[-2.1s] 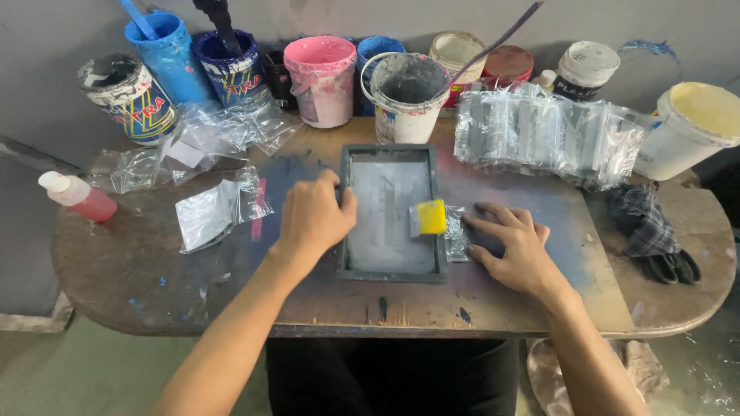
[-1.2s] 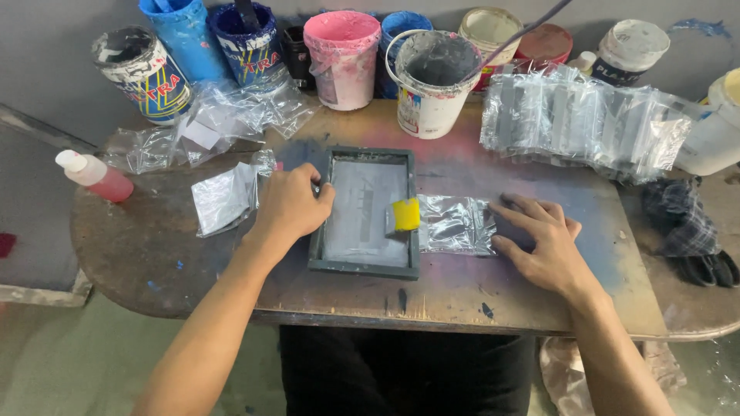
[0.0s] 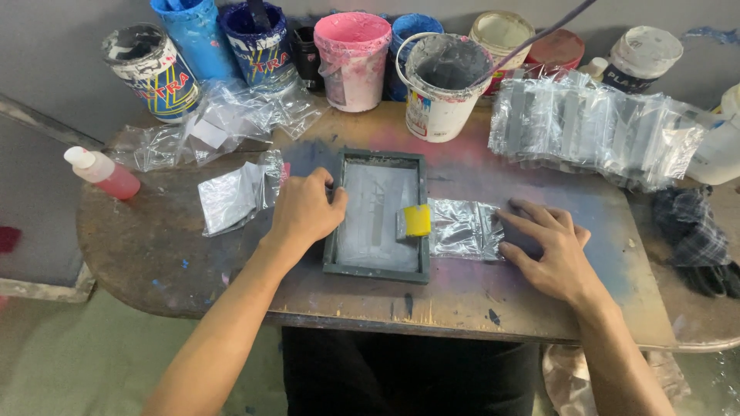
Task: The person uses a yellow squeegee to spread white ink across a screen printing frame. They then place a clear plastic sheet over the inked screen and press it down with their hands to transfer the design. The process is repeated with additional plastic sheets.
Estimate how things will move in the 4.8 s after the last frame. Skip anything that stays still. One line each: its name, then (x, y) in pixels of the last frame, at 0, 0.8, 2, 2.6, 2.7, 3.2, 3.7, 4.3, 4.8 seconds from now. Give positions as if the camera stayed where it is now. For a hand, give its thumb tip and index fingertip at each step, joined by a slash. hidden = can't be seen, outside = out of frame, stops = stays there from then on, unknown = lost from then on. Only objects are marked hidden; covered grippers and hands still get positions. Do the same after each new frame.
yellow squeegee: (415, 221) (415, 221) (415, 221) (415, 221) (415, 221) (409, 217) (373, 200) (365, 231) (363, 185)
left hand: (341, 193)/(331, 188) (340, 196)/(330, 191) (340, 198)/(329, 189) (339, 195)/(334, 181) (339, 197)/(335, 183) (334, 196)/(331, 191) (330, 198)/(328, 192) (329, 198)/(326, 192) (325, 196)/(327, 195)
right hand: (500, 248)/(497, 213) (498, 252)/(498, 217) (499, 252)/(498, 217) (508, 214)/(508, 199) (469, 207)/(473, 212) (411, 208)/(430, 214) (381, 204)/(387, 197) (369, 239)/(381, 244) (374, 185)/(371, 182)

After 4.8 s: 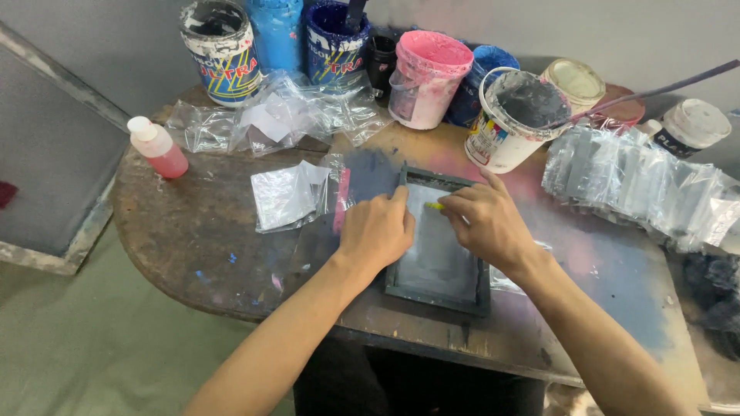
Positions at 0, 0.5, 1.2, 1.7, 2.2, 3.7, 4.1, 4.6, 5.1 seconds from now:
yellow squeegee: (435, 207) (436, 283) (446, 253) (441, 214) (430, 286) (433, 217) (435, 288) (437, 201) (434, 268)
right hand: (443, 209)/(441, 205) (447, 288)/(438, 286) (453, 260)/(451, 266) (453, 217)/(448, 213) (449, 284)/(436, 290) (442, 216)/(436, 217) (453, 290)/(443, 290) (444, 200)/(441, 202) (451, 271)/(442, 270)

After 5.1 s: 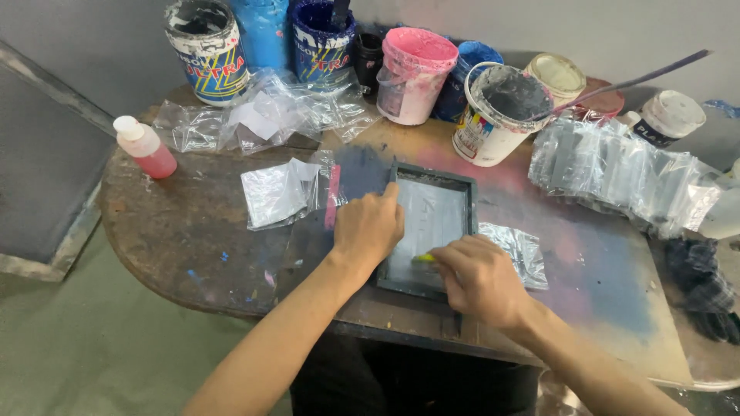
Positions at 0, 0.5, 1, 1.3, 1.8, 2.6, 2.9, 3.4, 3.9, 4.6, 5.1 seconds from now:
yellow squeegee: (423, 259) (412, 211) (432, 230) (425, 201) (429, 254) (420, 276) (436, 221) (425, 236) (445, 243) (467, 241) (467, 241)
right hand: (440, 262)/(431, 261) (418, 213)/(417, 214) (441, 232)/(437, 231) (438, 201)/(434, 203) (445, 257)/(436, 256) (434, 278)/(426, 280) (443, 225)/(438, 222) (443, 235)/(431, 239) (448, 247)/(447, 243) (523, 227)/(522, 207) (507, 267)/(496, 233)

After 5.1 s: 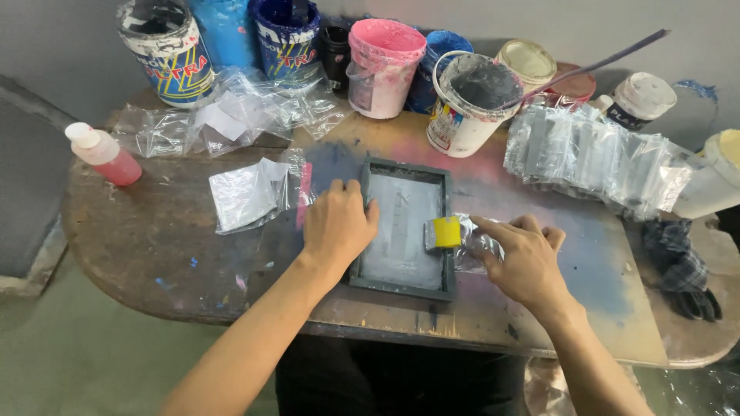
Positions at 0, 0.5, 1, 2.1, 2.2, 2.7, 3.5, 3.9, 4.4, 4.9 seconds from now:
small dark screen printing frame: (402, 229) (403, 227) (404, 226) (393, 206) (380, 197) (346, 220) (353, 221) stops
yellow squeegee: (444, 232) (444, 232) (444, 232) (439, 206) (430, 198) (390, 221) stops
left hand: (370, 204)/(355, 204) (366, 202)/(354, 207) (365, 202)/(356, 203) (349, 177)/(331, 179) (336, 166)/(319, 164) (305, 190)/(294, 184) (314, 189)/(302, 185) (314, 190)/(303, 186) (314, 191)/(303, 187) (316, 195)/(307, 178)

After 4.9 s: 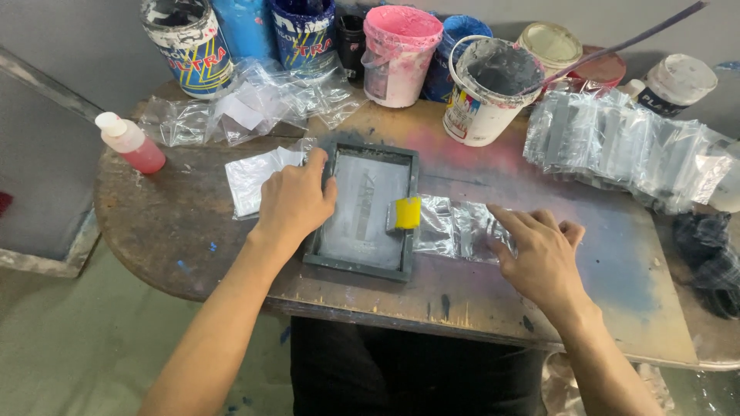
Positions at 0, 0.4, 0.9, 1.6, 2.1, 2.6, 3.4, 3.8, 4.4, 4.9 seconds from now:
yellow squeegee: (406, 214) (406, 214) (407, 215) (386, 187) (375, 188) (369, 221) (356, 245) (370, 186) (369, 207) (352, 227)
left hand: (329, 182)/(321, 166) (334, 180)/(325, 180) (324, 179)/(325, 173) (328, 179)/(325, 182) stops
right hand: (494, 249)/(490, 210) (499, 222)/(501, 189) (420, 205)/(428, 208) (387, 179)/(398, 182) (369, 193)/(370, 186) (369, 229)/(369, 228) (356, 248)/(350, 250) (371, 190)/(370, 191) (366, 209)/(363, 208) (353, 229)/(347, 234)

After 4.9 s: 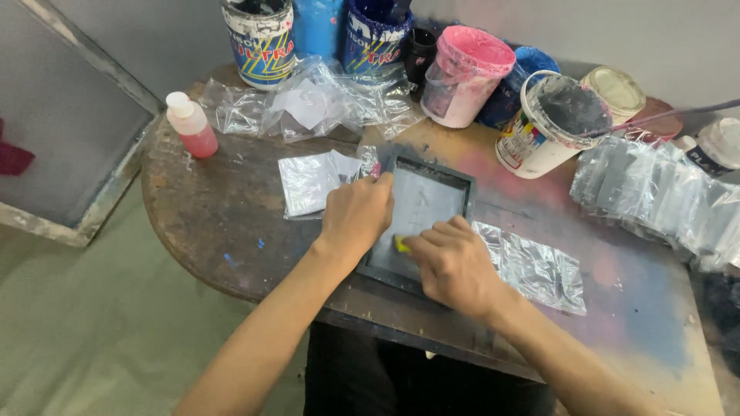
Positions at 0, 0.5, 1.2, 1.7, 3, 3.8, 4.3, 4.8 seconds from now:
yellow squeegee: (402, 244) (409, 279) (422, 203) (402, 279) (410, 235) (406, 203) (415, 228) (425, 209)
right hand: (413, 248)/(406, 253) (419, 285)/(414, 280) (432, 207)/(427, 208) (413, 286)/(408, 284) (424, 241)/(414, 243) (419, 202)/(411, 210) (430, 230)/(420, 228) (439, 213)/(431, 217)

